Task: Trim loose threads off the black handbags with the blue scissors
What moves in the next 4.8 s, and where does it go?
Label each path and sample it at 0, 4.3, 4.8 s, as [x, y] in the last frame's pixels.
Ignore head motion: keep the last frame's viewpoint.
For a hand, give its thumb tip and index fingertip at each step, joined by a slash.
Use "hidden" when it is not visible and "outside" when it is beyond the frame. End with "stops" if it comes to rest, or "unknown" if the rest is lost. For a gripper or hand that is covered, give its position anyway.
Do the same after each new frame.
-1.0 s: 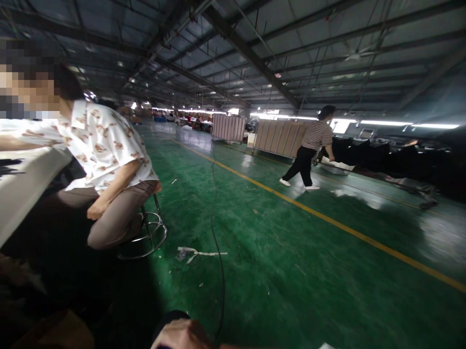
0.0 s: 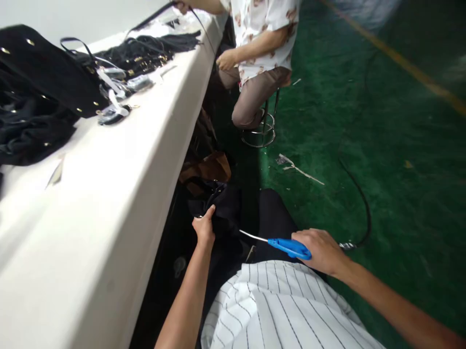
black handbag with gold fittings: [33, 131] [14, 131] outside
left hand: [214, 205]/[206, 205] [60, 126]/[32, 126] outside

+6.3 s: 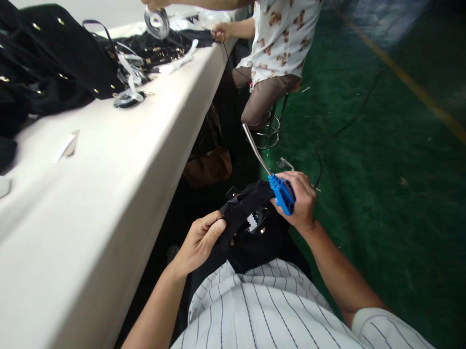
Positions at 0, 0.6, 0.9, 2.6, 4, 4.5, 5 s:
blue air blow gun with metal nozzle: [280, 192] [282, 204] [283, 202] [263, 235] [258, 242] [265, 220] [275, 211]
black handbag with gold fittings: [251, 225] [252, 228] [257, 227] [222, 220] [216, 206] [217, 207] [219, 209]
left hand: [229, 225]/[232, 240] [241, 258]/[235, 210] [252, 239]/[251, 208] [213, 212]/[207, 212] [208, 210]/[210, 214] [210, 206]/[214, 209] [211, 209]/[214, 213]
right hand: [272, 194]/[273, 181] [271, 210]/[269, 200] [273, 207]/[271, 199] [270, 232]/[274, 234] [265, 239]/[271, 241] [272, 221]/[277, 223] [279, 215]/[284, 218]

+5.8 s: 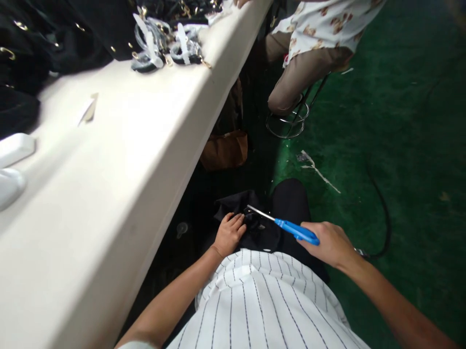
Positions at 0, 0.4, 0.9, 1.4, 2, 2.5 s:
blue air blow gun with metal nozzle: [296, 231] [283, 223] [282, 220] [279, 212] [271, 207] [281, 203]
right hand: [300, 239]/[306, 244] [292, 225]/[298, 229] [291, 220]/[296, 224] [286, 215]/[290, 218] [276, 216]/[281, 219] [286, 213]/[291, 217]

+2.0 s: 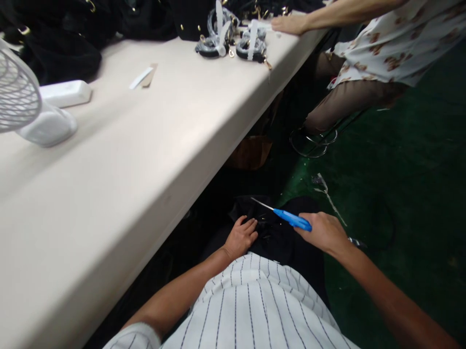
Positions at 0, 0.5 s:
blue air blow gun with metal nozzle: [292, 219] [301, 217]
right hand: [295, 229]/[300, 233] [305, 229]/[309, 235]

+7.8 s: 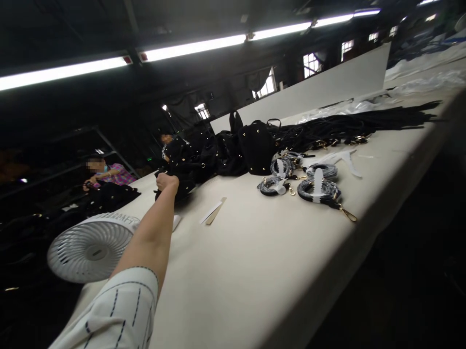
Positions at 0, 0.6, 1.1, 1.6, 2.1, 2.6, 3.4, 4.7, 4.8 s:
black handbag with gold fittings: hidden [134, 131] hidden hidden hidden hidden hidden outside outside

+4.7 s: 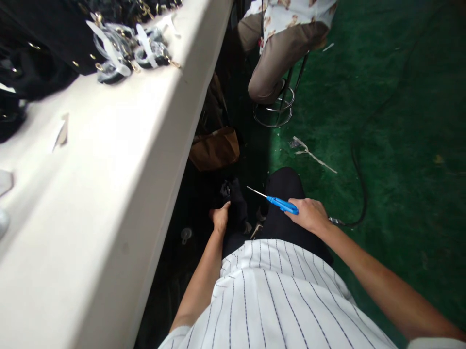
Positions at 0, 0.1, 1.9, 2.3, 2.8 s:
blue air blow gun with metal nozzle: [282, 205] [277, 212] [284, 210] [310, 205] [311, 207]
black handbag with gold fittings: [232, 204] [231, 203] [226, 198] [233, 199] [217, 185]
left hand: [230, 201]/[222, 201] [230, 200]/[222, 202] [219, 204]/[219, 202] [228, 209]/[225, 200] [224, 205]/[216, 194]
right hand: [285, 214]/[290, 215] [283, 216]/[288, 218] [292, 211]/[298, 215] [311, 214]/[317, 218] [312, 215]/[319, 218]

